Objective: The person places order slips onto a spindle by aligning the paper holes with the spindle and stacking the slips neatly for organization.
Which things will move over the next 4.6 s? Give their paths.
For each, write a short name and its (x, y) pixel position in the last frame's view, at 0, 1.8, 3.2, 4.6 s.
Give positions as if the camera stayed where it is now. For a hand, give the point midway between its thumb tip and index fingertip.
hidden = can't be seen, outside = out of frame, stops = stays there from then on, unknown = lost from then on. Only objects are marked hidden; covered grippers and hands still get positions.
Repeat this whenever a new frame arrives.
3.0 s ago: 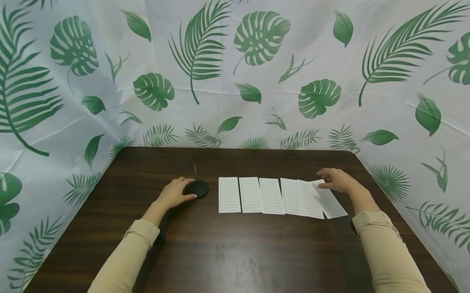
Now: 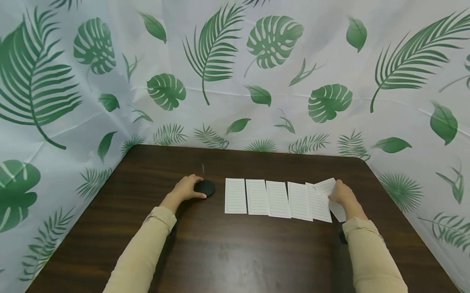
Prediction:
white lined order slip: (330, 197) hidden (298, 187) (251, 185)

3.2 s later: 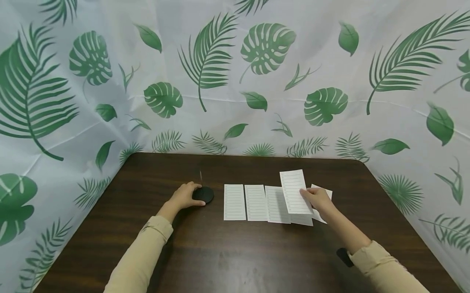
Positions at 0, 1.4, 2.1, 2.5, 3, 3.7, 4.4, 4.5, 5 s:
white lined order slip: (295, 191) (248, 190) (239, 191) (235, 190) (227, 193) (218, 184) (210, 181) stops
left hand: (211, 194) (211, 192) (206, 182) (213, 184) (223, 183) (214, 173) (207, 166) stops
right hand: (309, 192) (261, 186) (251, 187) (247, 187) (239, 188) (234, 192) (226, 188) stops

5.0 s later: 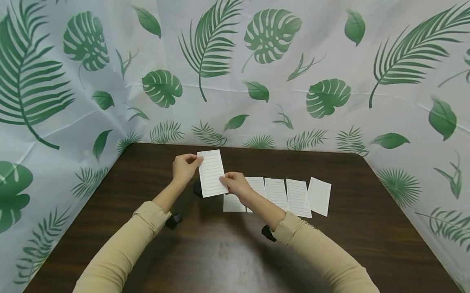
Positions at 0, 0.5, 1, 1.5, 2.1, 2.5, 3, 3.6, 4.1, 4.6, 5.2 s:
white lined order slip: (212, 173) (210, 175) (211, 173) (211, 172) (212, 173) (211, 175) (211, 181) (211, 188) (210, 192) (210, 195) (211, 196)
left hand: (209, 158) (209, 160) (210, 158) (208, 157) (209, 158) (209, 161) (209, 166) (209, 171) (209, 175) (210, 179) (210, 181)
right hand: (227, 179) (226, 181) (227, 179) (227, 178) (228, 180) (228, 184) (227, 189) (229, 198) (230, 202) (229, 205) (230, 207)

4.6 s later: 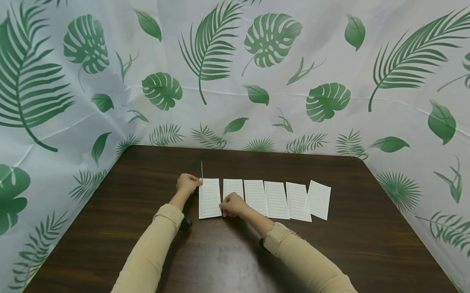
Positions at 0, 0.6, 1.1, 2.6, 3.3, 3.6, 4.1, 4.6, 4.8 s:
white lined order slip: (234, 188) (234, 188) (234, 188) (234, 188) (234, 188) (234, 188) (233, 199) (229, 200) (229, 199)
right hand: (229, 209) (229, 211) (232, 211) (246, 197) stops

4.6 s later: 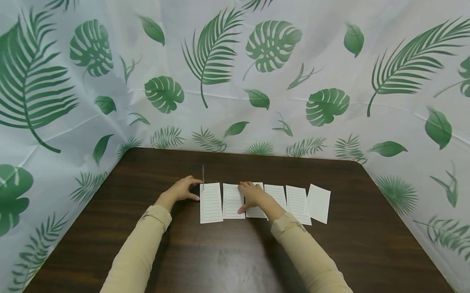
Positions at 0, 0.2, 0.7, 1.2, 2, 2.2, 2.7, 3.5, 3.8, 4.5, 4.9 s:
white lined order slip: (233, 200) (233, 200) (234, 199) (234, 198) (238, 194) (238, 189) (241, 188) (244, 186) (243, 186) (243, 193) (240, 193)
left hand: (210, 190) (209, 190) (210, 190) (210, 190) (209, 190) (209, 190) (210, 190) (209, 190) (209, 190) (206, 188) (223, 194)
right hand: (246, 198) (246, 198) (246, 197) (248, 195) (257, 188) (250, 193) (253, 199) (262, 197) (261, 197) (255, 199) (253, 203)

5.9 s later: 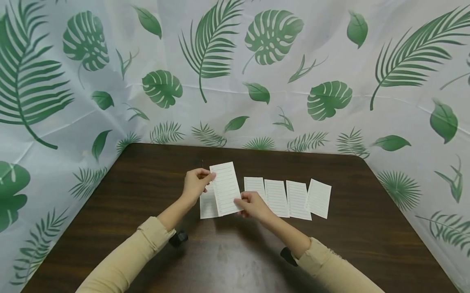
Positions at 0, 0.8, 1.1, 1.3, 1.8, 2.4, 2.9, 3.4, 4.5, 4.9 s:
white lined order slip: (226, 189) (212, 175) (212, 174) (211, 174) (211, 173) (211, 175) (211, 175) (210, 174) (211, 179) (211, 186)
left hand: (223, 174) (210, 159) (209, 158) (208, 157) (210, 158) (210, 160) (210, 160) (210, 159) (210, 164) (210, 170)
right hand: (242, 202) (227, 190) (227, 189) (227, 188) (226, 189) (225, 190) (225, 190) (225, 189) (228, 194) (227, 201)

